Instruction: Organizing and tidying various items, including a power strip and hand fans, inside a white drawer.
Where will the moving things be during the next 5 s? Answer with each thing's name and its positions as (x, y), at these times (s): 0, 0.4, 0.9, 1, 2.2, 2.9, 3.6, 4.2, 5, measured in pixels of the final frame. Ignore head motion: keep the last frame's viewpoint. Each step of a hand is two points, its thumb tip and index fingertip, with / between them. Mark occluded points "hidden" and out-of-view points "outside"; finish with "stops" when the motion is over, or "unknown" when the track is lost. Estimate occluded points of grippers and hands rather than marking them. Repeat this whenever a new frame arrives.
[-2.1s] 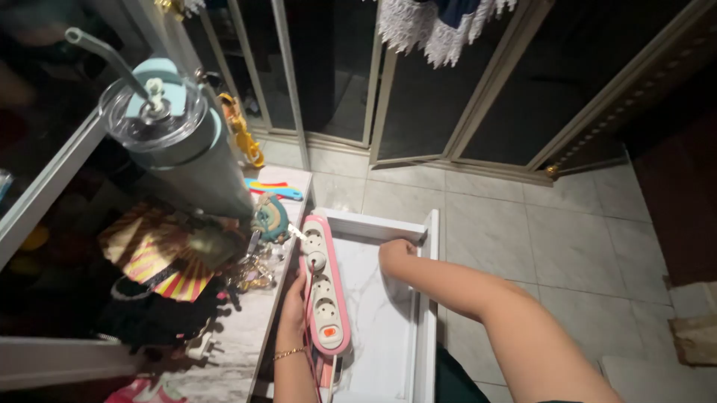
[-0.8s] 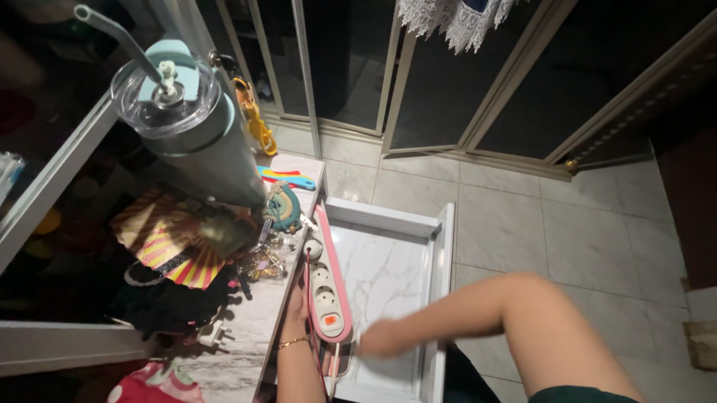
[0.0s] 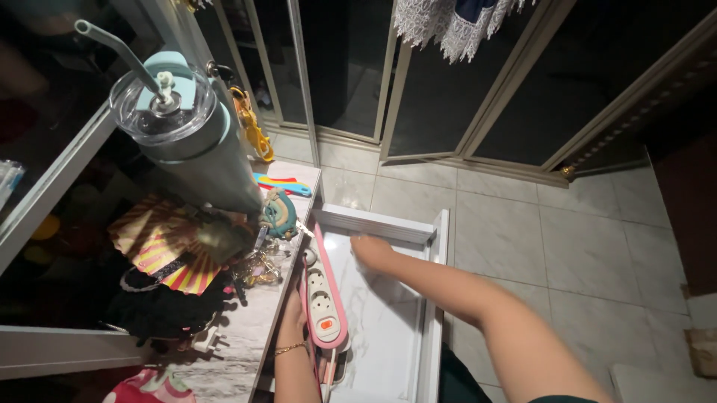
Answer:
crumpled white wipe: (355, 235) (330, 236) (338, 234) (340, 229) hidden hidden hidden hidden hidden
left hand: (297, 266)/(311, 261) (311, 265)/(322, 270) (347, 253)/(338, 239) (352, 248)/(343, 231) (405, 274)/(415, 267) (406, 302)/(406, 300) (359, 266)/(359, 265) (379, 253)/(380, 246) (411, 272)/(418, 268)
right hand: (357, 256)/(355, 250) (343, 246)/(342, 235) (374, 208)/(371, 204) (377, 206)/(372, 202) (385, 197)/(382, 193) stops

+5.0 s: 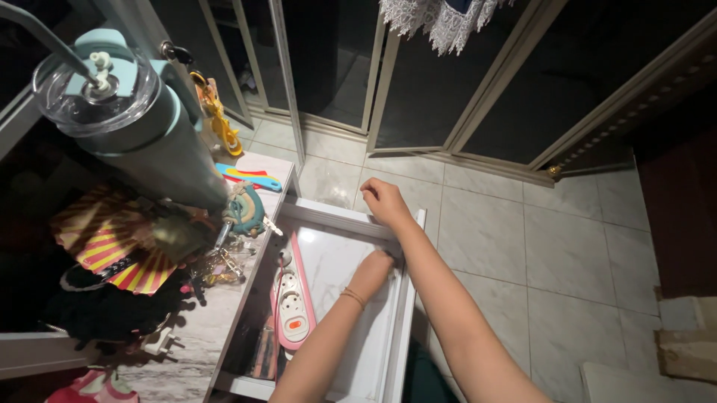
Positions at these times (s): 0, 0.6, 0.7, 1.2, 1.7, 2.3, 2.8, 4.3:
crumpled white wipe: hidden hidden (385, 316) (373, 284) (362, 255) hidden hidden hidden
left hand: (391, 267)/(398, 263) (380, 327)/(380, 326) (380, 327)/(382, 328) (380, 314)/(385, 308) (380, 274)/(378, 275) (346, 235)/(351, 241) (381, 244)/(384, 241) (366, 282)/(369, 277)

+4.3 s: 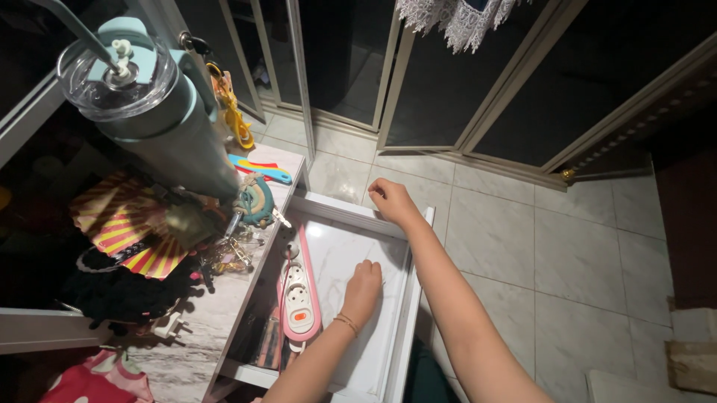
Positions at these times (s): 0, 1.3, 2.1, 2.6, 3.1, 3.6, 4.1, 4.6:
crumpled white wipe: hidden hidden hidden (351, 262) (332, 252) (331, 237) hidden hidden
left hand: (373, 280)/(375, 275) (400, 250)/(404, 244) (393, 277)/(393, 276) (355, 268)/(362, 256) (333, 248)/(339, 238) (331, 242)/(328, 227) (320, 247)/(313, 233) (325, 254)/(327, 246)
right hand: (371, 192)/(370, 191) (370, 193)/(371, 190) (368, 196)/(368, 193) (361, 197)/(359, 197) (344, 238)/(337, 241) (339, 237)/(334, 230) (364, 248)/(368, 249) (379, 297)/(377, 297)

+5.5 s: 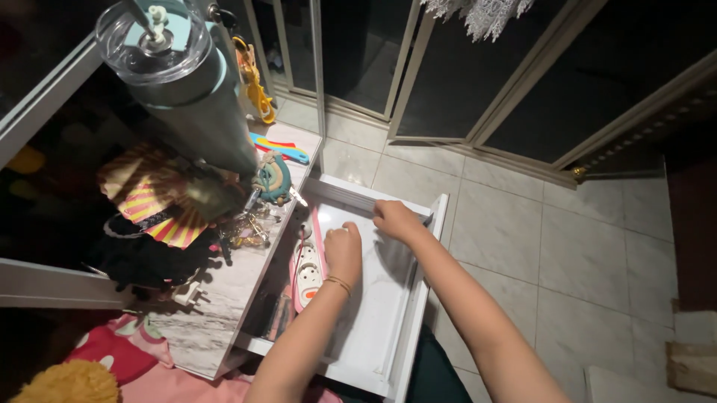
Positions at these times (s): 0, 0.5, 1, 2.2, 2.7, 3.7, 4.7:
left hand: (348, 236)/(346, 230) (382, 282)/(377, 276) (377, 304)/(378, 299) (394, 304)/(398, 297) (372, 254)/(373, 250) (398, 281)/(398, 278) (387, 281)/(390, 275)

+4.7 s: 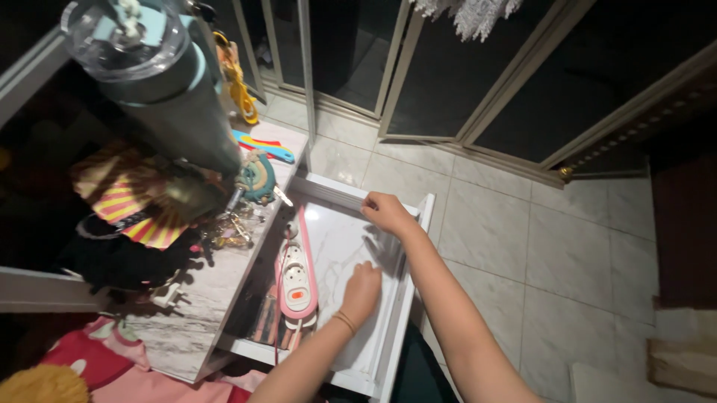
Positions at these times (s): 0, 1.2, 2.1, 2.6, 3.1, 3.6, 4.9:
pink and white power strip: (297, 266) (297, 266) (297, 266) (301, 264) (310, 259) stops
left hand: (373, 281)/(376, 275) (341, 249)/(343, 245) (326, 237)/(321, 219) (290, 270)/(278, 271) (294, 260)/(297, 256) stops
right hand: (363, 211)/(365, 208) (356, 219)/(357, 215) (324, 223)/(317, 221) (311, 247)/(318, 238) (304, 252)/(302, 253) (304, 256)/(306, 254) (317, 263)/(315, 261)

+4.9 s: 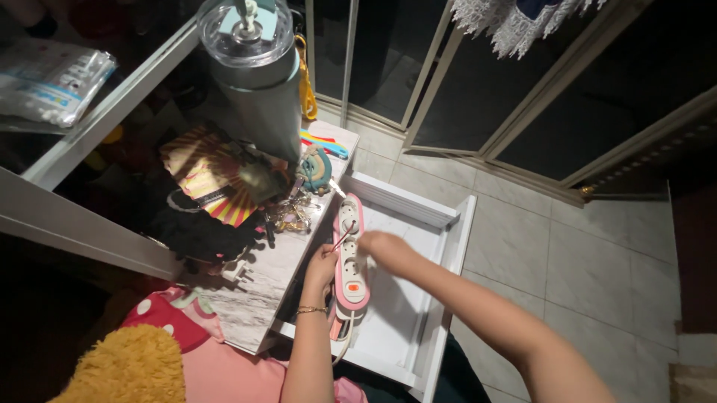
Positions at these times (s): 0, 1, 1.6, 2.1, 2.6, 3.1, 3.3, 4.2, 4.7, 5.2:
pink and white power strip: (352, 252) (349, 251) (349, 252) (344, 249) (340, 246) (339, 244) (337, 245) (326, 256) (327, 263) (331, 263)
crumpled white wipe: hidden hidden (370, 227) (386, 215) (377, 255) (368, 298) (364, 290) (349, 254) (355, 230) (361, 206)
left hand: (337, 253)/(338, 250) (337, 253)/(338, 250) (334, 253)/(339, 252) (330, 247)/(343, 248) (329, 242)/(341, 241) (329, 245)/(342, 245) (316, 265)/(331, 265) (297, 301)/(313, 300) (286, 300)/(303, 300) (327, 250)/(342, 252)
right hand: (363, 253)/(361, 251) (357, 274)/(357, 271) (374, 232)/(375, 230) (387, 228)/(386, 226) (367, 250)/(362, 248) (377, 309)/(377, 303) (370, 340)/(370, 338) (358, 267)/(354, 259) (346, 238)/(347, 233) (365, 222)/(367, 220)

